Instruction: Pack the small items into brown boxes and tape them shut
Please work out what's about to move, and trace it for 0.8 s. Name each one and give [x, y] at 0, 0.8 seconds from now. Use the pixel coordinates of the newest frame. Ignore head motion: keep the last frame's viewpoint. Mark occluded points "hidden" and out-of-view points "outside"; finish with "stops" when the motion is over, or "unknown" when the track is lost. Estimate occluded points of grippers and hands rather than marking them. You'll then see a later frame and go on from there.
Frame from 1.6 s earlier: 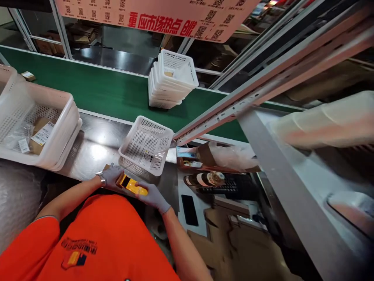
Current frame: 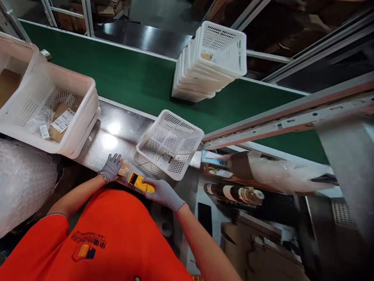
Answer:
small brown cardboard box: [123, 172] [124, 163]

